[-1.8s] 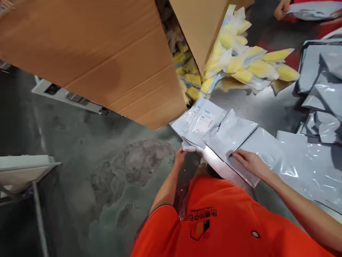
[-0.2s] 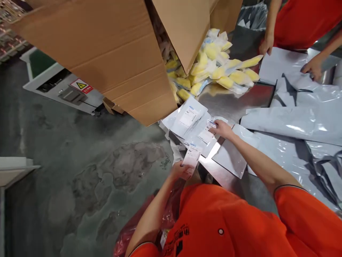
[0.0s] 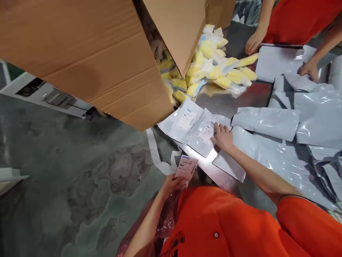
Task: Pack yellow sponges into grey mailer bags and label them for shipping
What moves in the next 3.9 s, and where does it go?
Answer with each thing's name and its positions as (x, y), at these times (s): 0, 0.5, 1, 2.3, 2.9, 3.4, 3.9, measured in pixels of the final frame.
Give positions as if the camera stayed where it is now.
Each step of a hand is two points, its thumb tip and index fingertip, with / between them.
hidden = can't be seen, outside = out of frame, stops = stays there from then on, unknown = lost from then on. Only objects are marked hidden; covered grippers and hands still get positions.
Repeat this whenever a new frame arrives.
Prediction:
strip of white shipping labels: (186, 170) (192, 140) (201, 137) (210, 180) (190, 166) (216, 146) (172, 135)
grey mailer bag: (206, 133) (214, 125) (214, 128) stops
grey mailer bag: (233, 158) (233, 158) (240, 151) (231, 148) (226, 141) (232, 143) (200, 132)
grey mailer bag: (267, 122) (267, 122) (267, 122) (267, 122) (267, 122) (267, 122) (294, 116)
left hand: (185, 176)/(185, 176) (193, 146)/(193, 147) (199, 143)/(200, 144) (211, 182)/(207, 166) (187, 173)/(183, 175) (219, 148)/(216, 151) (174, 142)/(171, 145)
right hand: (208, 136)/(213, 124) (208, 135)/(213, 125) (222, 136)/(230, 128) (215, 171)/(215, 174) (226, 142)/(235, 132) (225, 147)/(230, 139) (242, 125)/(242, 114)

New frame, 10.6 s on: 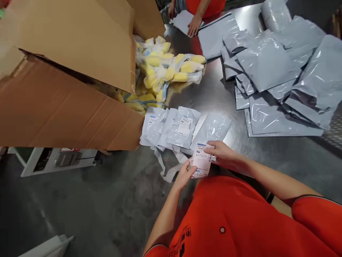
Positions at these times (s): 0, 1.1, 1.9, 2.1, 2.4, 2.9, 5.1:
strip of white shipping labels: (201, 160) (199, 156) (207, 144) (189, 148) (198, 163) (199, 156) (177, 140)
grey mailer bag: (212, 131) (211, 135) (184, 131) (178, 130) (170, 128) stops
grey mailer bag: (271, 116) (271, 116) (271, 116) (271, 116) (279, 117) (222, 134) (188, 127)
left hand: (196, 164)/(195, 158) (198, 161)/(195, 163) (209, 145)/(211, 146) (191, 157)/(192, 157) (196, 172)/(196, 172) (198, 167)/(199, 168) (178, 146)/(180, 150)

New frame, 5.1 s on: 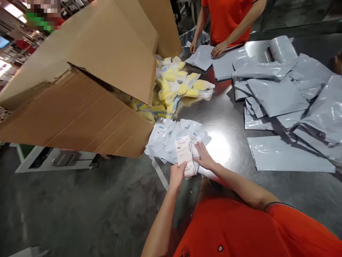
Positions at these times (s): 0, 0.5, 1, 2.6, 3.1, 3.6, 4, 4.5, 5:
strip of white shipping labels: (185, 155) (209, 180) (213, 184) hidden hidden (229, 168) (241, 163) (235, 182) (234, 176)
grey mailer bag: (289, 155) (287, 158) (225, 144) stops
white paper slip with barcode: hidden hidden hidden outside outside outside outside (277, 176) (268, 171)
left hand: (186, 162)/(186, 166) (211, 190)/(210, 194) (214, 195)/(212, 198) unknown
right hand: (193, 157)/(194, 145) (255, 154)/(265, 146) (216, 168)/(211, 165) (273, 144)/(266, 134) unknown

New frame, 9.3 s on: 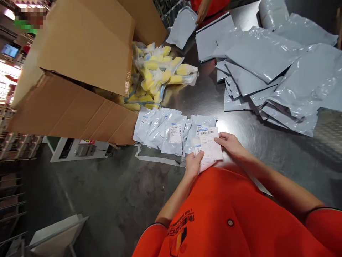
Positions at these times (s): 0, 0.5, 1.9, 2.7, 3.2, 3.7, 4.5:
strip of white shipping labels: (199, 152) (199, 152) (203, 155) stops
white paper slip with barcode: (211, 144) (211, 144) (213, 138) stops
right hand: (213, 139)/(216, 141) (214, 139)/(215, 141) (217, 135)/(219, 137) (217, 136)/(219, 139) (217, 135)/(219, 138) (218, 134)/(220, 139) (216, 137)/(216, 138)

